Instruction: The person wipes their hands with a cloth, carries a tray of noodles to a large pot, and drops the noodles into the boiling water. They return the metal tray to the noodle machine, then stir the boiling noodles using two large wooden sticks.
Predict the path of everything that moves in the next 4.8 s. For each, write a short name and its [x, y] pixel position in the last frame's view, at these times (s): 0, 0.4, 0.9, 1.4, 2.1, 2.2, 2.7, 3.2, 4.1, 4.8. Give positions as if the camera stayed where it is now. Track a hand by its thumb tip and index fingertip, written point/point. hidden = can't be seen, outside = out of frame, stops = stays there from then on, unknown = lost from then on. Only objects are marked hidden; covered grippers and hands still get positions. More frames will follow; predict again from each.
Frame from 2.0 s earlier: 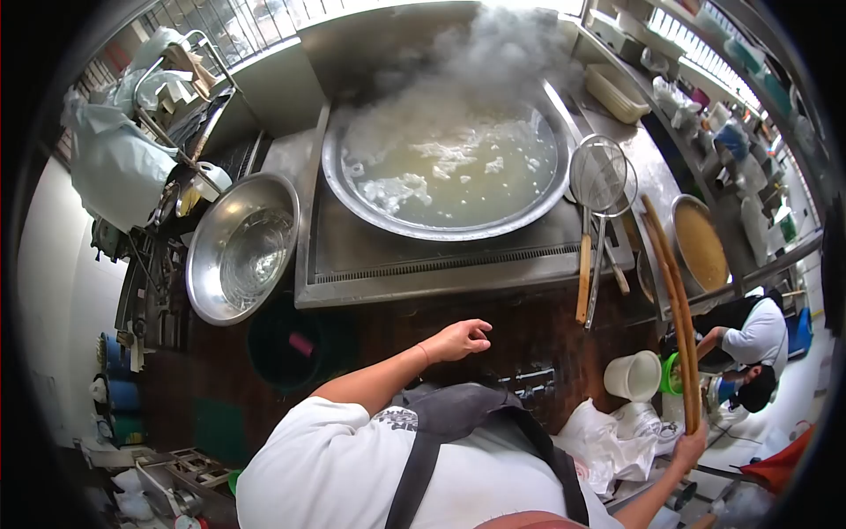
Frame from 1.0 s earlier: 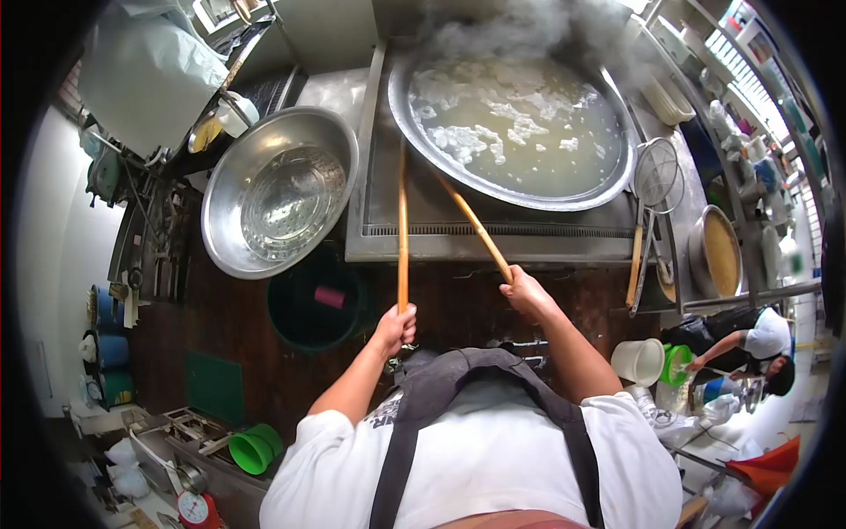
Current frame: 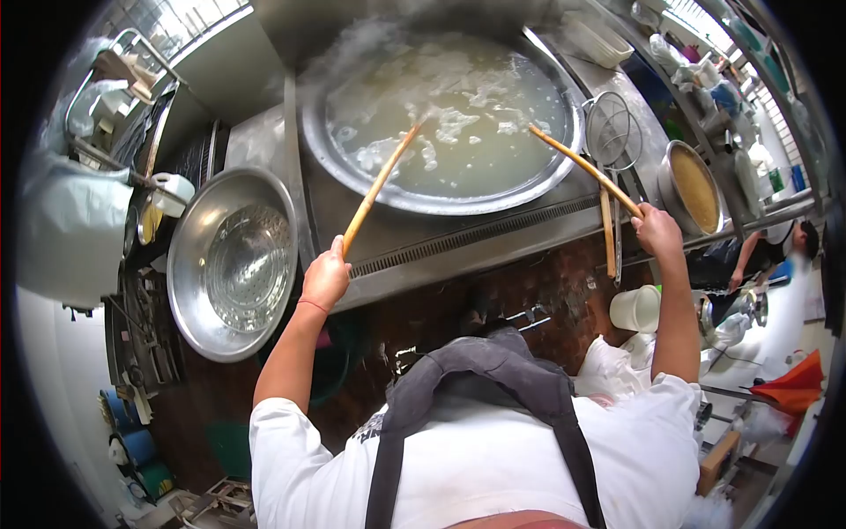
long wooden stick: [375, 189] [418, 139] [451, 113] [461, 147] [383, 170] [367, 171] [427, 152] [441, 121] [390, 195] [450, 142]
long wooden stick: [590, 168] [563, 132] [532, 96] [555, 122] [589, 141] [581, 141] [507, 128] [502, 106] [555, 154] [547, 139]
yellow noodles: [439, 99] [439, 99] [445, 91] [469, 97] [476, 101] [475, 101] [463, 113] [455, 102] [456, 105] [467, 113]
left hand: [346, 264]/[339, 239] [388, 177]/[385, 172] [440, 138]/[436, 138] [441, 185]/[442, 176] [335, 248]/[335, 214] [321, 244]/[326, 209] [414, 178]/[411, 178] [425, 149]/[423, 147] [346, 261]/[347, 229] [434, 165]/[429, 167]
right hand: [633, 220]/[641, 214] [591, 158]/[593, 159] [558, 112]/[557, 116] [582, 142]/[582, 143] [644, 194]/[648, 186] [639, 190]/[642, 183] [532, 144]/[532, 146] [527, 117]/[526, 120] [605, 194]/[596, 174] [571, 166]/[571, 158]

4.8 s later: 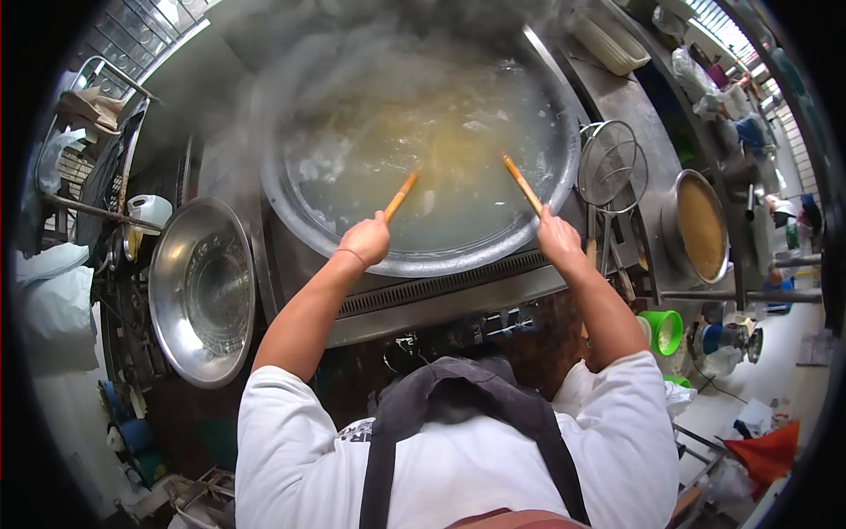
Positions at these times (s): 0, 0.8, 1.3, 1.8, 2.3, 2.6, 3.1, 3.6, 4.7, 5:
long wooden stick: [399, 196] [401, 210] [360, 299] [262, 286] [347, 198] [355, 171] [271, 296] [263, 304] [393, 192] [386, 224]
long wooden stick: [524, 186] [521, 171] [548, 233] [482, 270] [451, 185] [456, 152] [447, 220] [441, 253] [500, 178] [529, 204]
yellow noodles: [443, 135] [444, 130] [416, 190] [388, 231] [445, 145] [431, 132] [405, 157] [373, 195] [391, 155] [401, 152]
left hand: [377, 228]/[375, 226] [367, 254]/[372, 242] [325, 352]/[328, 324] [238, 345]/[236, 323] [332, 229]/[332, 226] [338, 206]/[339, 203] [257, 375]/[248, 342] [245, 400]/[232, 367] [381, 221]/[379, 216] [358, 271]/[360, 257]
right hand: [549, 223]/[552, 210] [549, 194]/[550, 197] [587, 293]/[593, 283] [551, 323]/[556, 318] [472, 205]/[477, 202] [483, 172]/[484, 168] [486, 252]/[482, 236] [508, 309]/[505, 284] [530, 199]/[531, 202] [563, 226]/[564, 231]

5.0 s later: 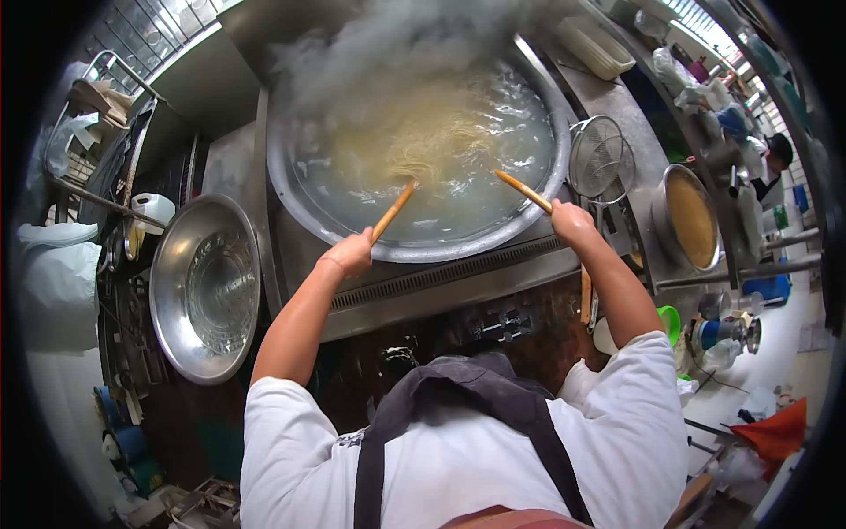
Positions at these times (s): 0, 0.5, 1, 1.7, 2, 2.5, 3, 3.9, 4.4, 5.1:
long wooden stick: [393, 210] [379, 278] [312, 243] [417, 137] [414, 170] [384, 254] [248, 291] [365, 143] [298, 239] [262, 327]
long wooden stick: [525, 190] [550, 242] [571, 211] [491, 127] [504, 137] [537, 204] [523, 221] [454, 124] [436, 173] [403, 270]
yellow noodles: [407, 143] [407, 181] [420, 186] [448, 135] [449, 132] [431, 161] [381, 226] [416, 123] [409, 118] [356, 202]
left hand: [366, 255]/[368, 242] [339, 332]/[343, 310] [269, 309]/[272, 278] [399, 162]/[399, 162] [386, 204]/[389, 199] [342, 304]/[351, 283] [217, 360]/[216, 327] [352, 170]/[352, 170] [283, 337]/[276, 309] [269, 414]/[258, 386]
right hand: [557, 208]/[558, 214] [592, 284]/[598, 277] [615, 271]/[626, 263] [512, 141]/[513, 144] [530, 151]/[531, 158] [576, 232]/[581, 235] [611, 297]/[613, 289] [477, 139]/[477, 139] [472, 200]/[469, 194] [456, 311]/[455, 298]

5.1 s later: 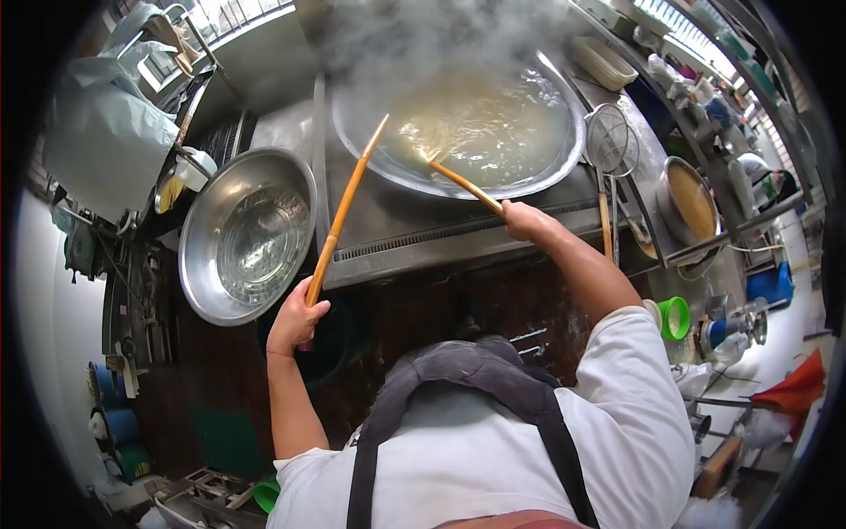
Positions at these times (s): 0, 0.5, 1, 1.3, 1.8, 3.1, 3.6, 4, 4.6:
long wooden stick: [344, 208] [407, 190] [465, 142] [473, 112] [482, 151] [353, 242] [384, 212] [423, 192] [401, 197]
long wooden stick: [468, 186] [586, 162] [539, 141] [520, 114] [558, 131] [465, 178] [555, 170] [600, 176] [518, 165]
yellow noodles: [436, 127] [434, 126] [446, 115] [456, 108] [471, 113] [474, 138] [478, 124] stops
left hand: [327, 305]/[318, 279] [384, 250]/[378, 236] [460, 158]/[454, 159] [468, 130]/[464, 131] [469, 182]/[465, 177] [321, 357]/[316, 324] [360, 320]/[351, 292] [398, 295]/[387, 268] [395, 303]/[378, 278]
right hand: [512, 221]/[510, 213] [645, 210]/[650, 199] [556, 159]/[559, 160] [533, 126]/[534, 130] [577, 149]/[582, 152] [490, 219]/[496, 212] [627, 227]/[629, 215] [631, 210]/[632, 204] [551, 200]/[554, 192]

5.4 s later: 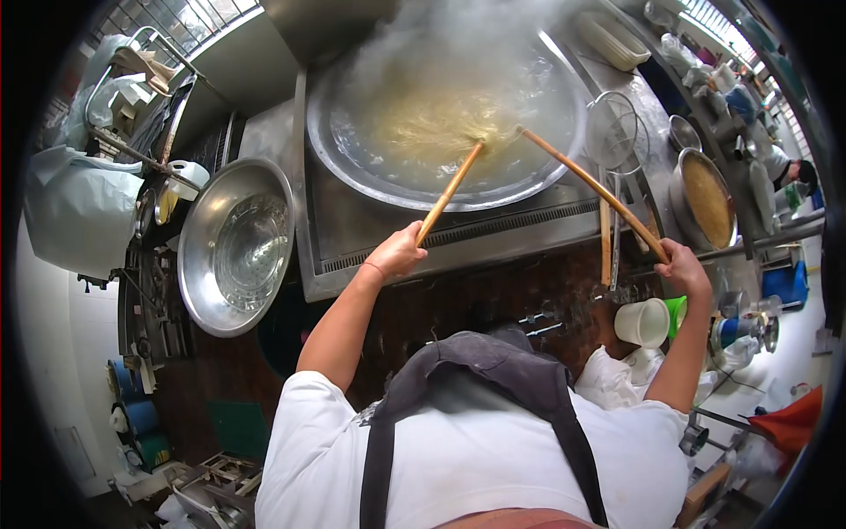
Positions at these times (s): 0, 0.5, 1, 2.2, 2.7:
long wooden stick: [447, 196] [384, 257] [333, 248] [473, 111] [484, 158]
long wooden stick: [600, 190] [550, 174] [476, 181] [510, 101] [544, 115]
yellow noodles: [443, 130] [432, 134] [435, 141] [456, 101] [464, 99]
left hand: [425, 255]/[423, 228] [342, 357]/[338, 320] [322, 354]/[311, 323] [464, 135]/[460, 133] [461, 194]/[462, 184]
right hand: [660, 269]/[660, 252] [596, 228]/[597, 219] [535, 225]/[534, 210] [527, 113]/[528, 118] [566, 127]/[566, 131]

